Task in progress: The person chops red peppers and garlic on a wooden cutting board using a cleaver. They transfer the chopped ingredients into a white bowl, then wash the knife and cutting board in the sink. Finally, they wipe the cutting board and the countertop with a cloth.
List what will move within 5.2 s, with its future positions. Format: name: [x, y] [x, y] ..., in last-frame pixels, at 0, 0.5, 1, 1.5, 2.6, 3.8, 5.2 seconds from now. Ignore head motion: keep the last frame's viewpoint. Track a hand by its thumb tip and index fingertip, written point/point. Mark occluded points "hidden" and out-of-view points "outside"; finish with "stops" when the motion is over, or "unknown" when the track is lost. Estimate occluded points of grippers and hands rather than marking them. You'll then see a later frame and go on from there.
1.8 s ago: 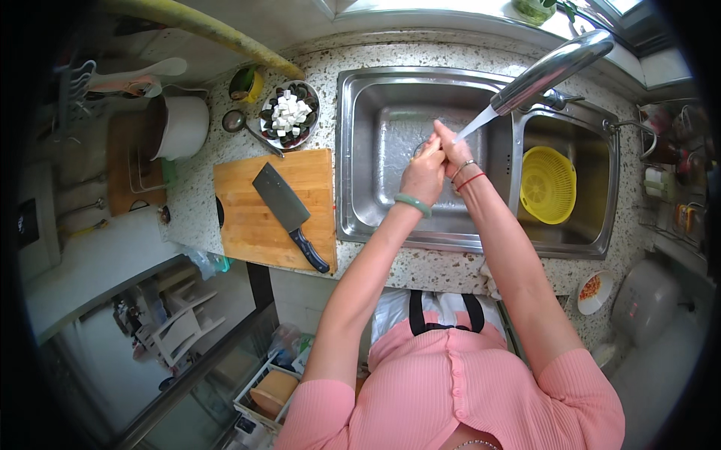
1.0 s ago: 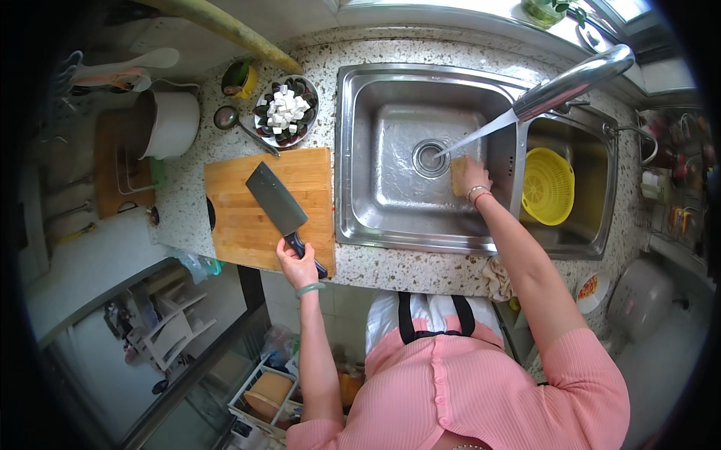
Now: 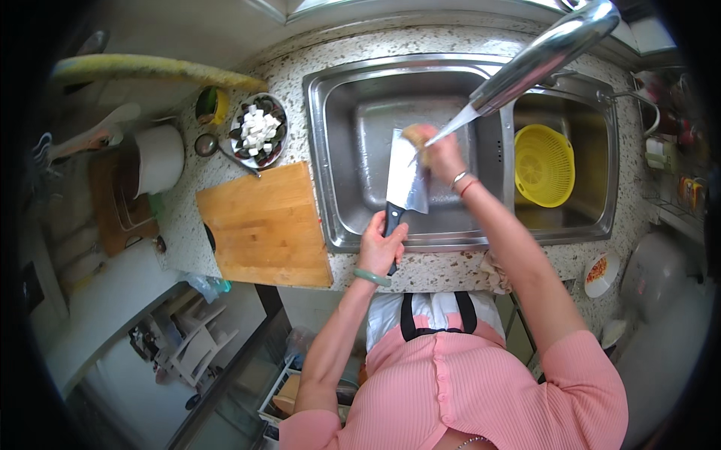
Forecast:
cleaver with black handle: [406, 180] [427, 161] [384, 171] [419, 149] [417, 205] [414, 196] hidden
tan loofah sponge: [418, 138] [397, 179] [461, 118] hidden [451, 185] stops
left hand: [405, 222]/[399, 214] [398, 220]/[397, 199] [371, 225]/[363, 203] [413, 205]/[409, 178] [417, 214]/[438, 215] [338, 217]/[330, 181] [43, 223]/[41, 195]
right hand: [420, 145]/[415, 132] [415, 191]/[405, 174] [460, 135]/[458, 119] [430, 168]/[423, 182] [458, 232]/[457, 223] [450, 207]/[466, 206] unknown

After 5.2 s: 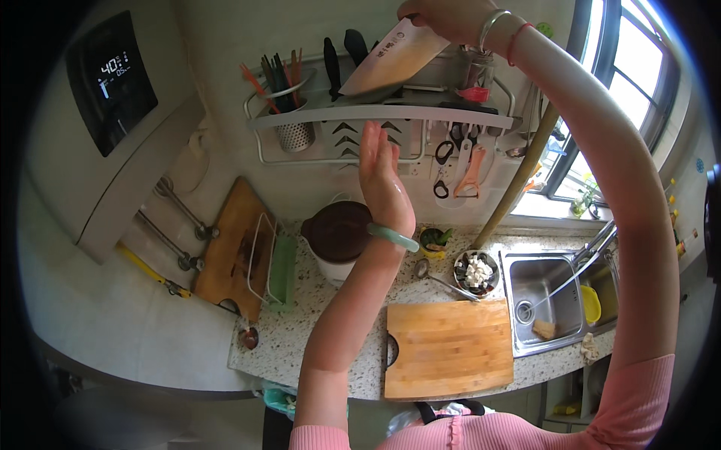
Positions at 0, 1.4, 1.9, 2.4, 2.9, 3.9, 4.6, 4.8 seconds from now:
bowl of tofu cubes and dark egg pieces: [477, 272] [477, 272] [477, 272] [471, 273] [472, 279] [353, 343] stops
left hand: [383, 138]/[371, 122] [380, 258]/[378, 246] [390, 357]/[381, 347] [434, 333]/[426, 324] [434, 325]/[431, 318] [327, 365]/[334, 360] [328, 370]/[332, 364] [355, 377]/[352, 372]
right hand: [422, 20]/[420, 19] [344, 95]/[342, 89] [495, 248]/[496, 247] [492, 280]/[490, 282] [497, 286]/[491, 287] [381, 340]/[379, 340] [395, 343]/[387, 341] [475, 330]/[474, 326]

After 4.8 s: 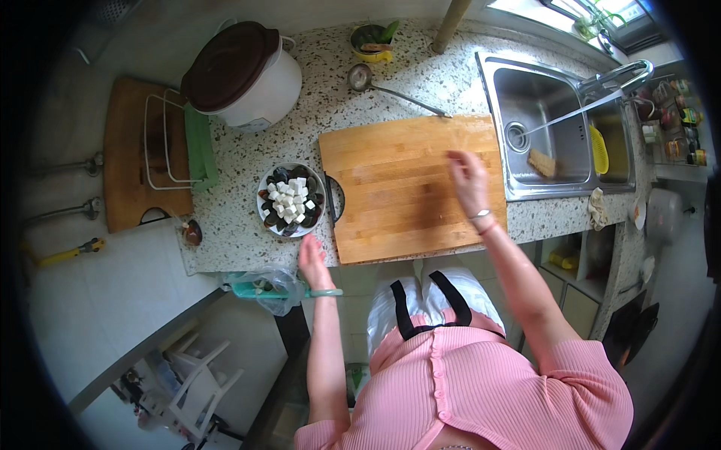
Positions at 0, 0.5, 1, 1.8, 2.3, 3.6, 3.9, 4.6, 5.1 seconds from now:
tan loofah sponge: [542, 162] [542, 162] [542, 162] [532, 158] [527, 156] [541, 131] [515, 88] [515, 83] [546, 124]
light bamboo cutting board with black handle: [415, 188] [415, 187] [414, 191] [472, 168] [560, 131] [568, 120] [571, 116] stops
left hand: [308, 239]/[307, 232] [345, 247]/[333, 238] [342, 255]/[335, 250] [479, 186]/[470, 184] [542, 158]/[537, 157] [558, 153]/[542, 135] [563, 152]/[548, 133] [561, 156]/[547, 140] [551, 140]/[538, 135]
right hand: [451, 160]/[449, 154] [438, 109]/[434, 102] [503, 175]/[504, 176] [538, 138]/[532, 143] [531, 160]/[524, 152] [542, 142]/[535, 127] [514, 100]/[507, 88] [515, 95]/[504, 84] [552, 138]/[537, 121]

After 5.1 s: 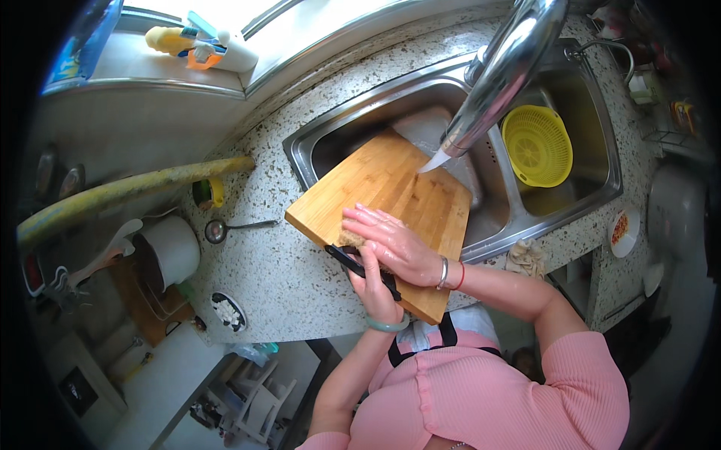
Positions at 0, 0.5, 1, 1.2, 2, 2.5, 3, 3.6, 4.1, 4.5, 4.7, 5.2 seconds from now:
tan loofah sponge: [353, 234] [400, 172] hidden hidden hidden [428, 176] [394, 170] [333, 204] [462, 197] stops
light bamboo cutting board with black handle: [388, 214] [383, 217] [390, 215] [383, 216] [384, 215] [351, 245] [350, 249] [348, 247] [357, 244] [367, 233] [368, 229] [352, 232]
left hand: [368, 248]/[362, 235] [370, 245]/[366, 234] [371, 245]/[371, 234] [357, 248]/[358, 236] [378, 258]/[364, 250] [313, 323]/[297, 313] [318, 332]/[301, 318] [319, 329]/[304, 319] [307, 326]/[302, 302] [314, 304]/[314, 291] [312, 299]/[310, 294] [305, 252]/[318, 259]
right hand: [369, 246]/[349, 225] [400, 180]/[395, 164] [444, 181]/[447, 174] [430, 170]/[427, 160] [429, 158]/[427, 154] [415, 162]/[418, 172] [398, 179]/[396, 159] [342, 216]/[328, 201] [441, 146]/[433, 142] [419, 127]/[418, 139] [425, 111]/[431, 131] [427, 120]/[416, 130]

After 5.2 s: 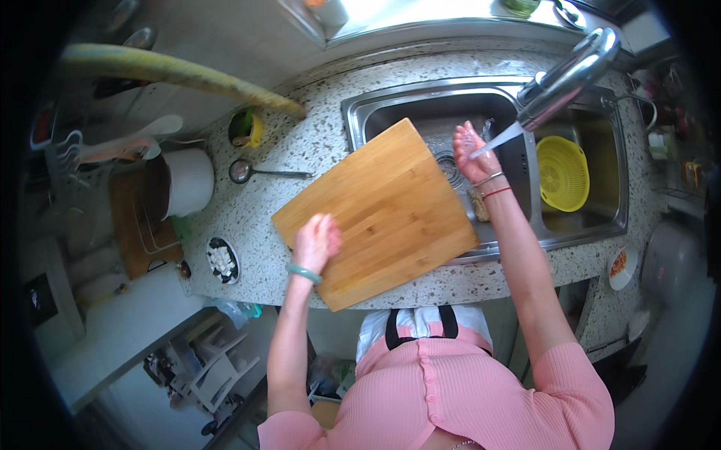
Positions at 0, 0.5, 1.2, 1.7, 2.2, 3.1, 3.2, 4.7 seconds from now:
light bamboo cutting board with black handle: [377, 215] [377, 215] [377, 215] [377, 215] [377, 215] [377, 215] [377, 215] [392, 211]
beige dishcloth: [534, 268] [534, 268] [534, 268] [534, 268] [534, 268] [447, 203] [424, 205] [319, 240]
left hand: [328, 216]/[337, 227] [478, 144]/[470, 118] [470, 176]/[473, 154] [463, 167]/[466, 141] [474, 175]/[470, 158] [416, 220]/[416, 205] [382, 230]/[367, 213] [320, 268]/[304, 255]
right hand: [470, 123]/[459, 129] [469, 152]/[477, 134] [470, 137]/[465, 141] [563, 76]/[571, 72] [534, 242]/[546, 220] [448, 198]/[456, 173] [426, 205]/[430, 179] [314, 261]/[300, 249]

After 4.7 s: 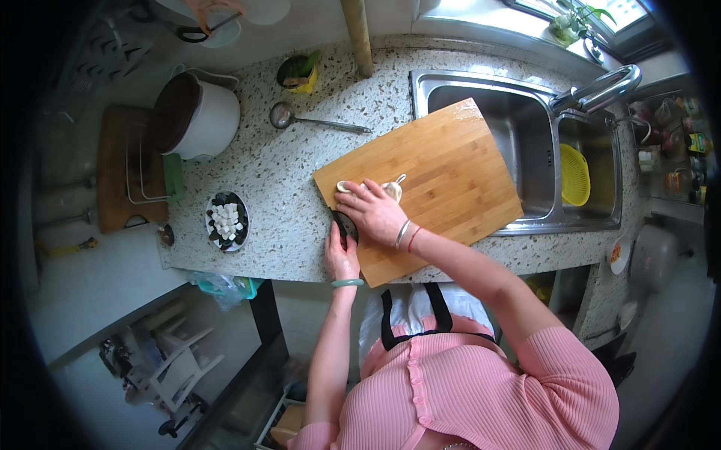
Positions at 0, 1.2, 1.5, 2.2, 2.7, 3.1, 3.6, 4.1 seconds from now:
light bamboo cutting board with black handle: [421, 190] [422, 199] [422, 195] [418, 198] [419, 197] [421, 197] [401, 189] [186, 252]
beige dishcloth: [380, 190] [427, 228] [440, 228] [471, 229] [513, 235] [540, 238] stops
left hand: [348, 236]/[333, 220] [346, 238]/[335, 221] [349, 235]/[337, 219] [342, 237]/[332, 219] [344, 235]/[332, 221] [347, 234]/[341, 240] [337, 258]/[333, 240] [196, 352]/[183, 341]
right hand: [356, 221]/[341, 206] [412, 249]/[398, 231] [522, 196]/[526, 178] [463, 248]/[456, 227] [532, 231]/[540, 217] [506, 186]/[502, 189] [502, 172]/[491, 168] [199, 175]/[201, 166]

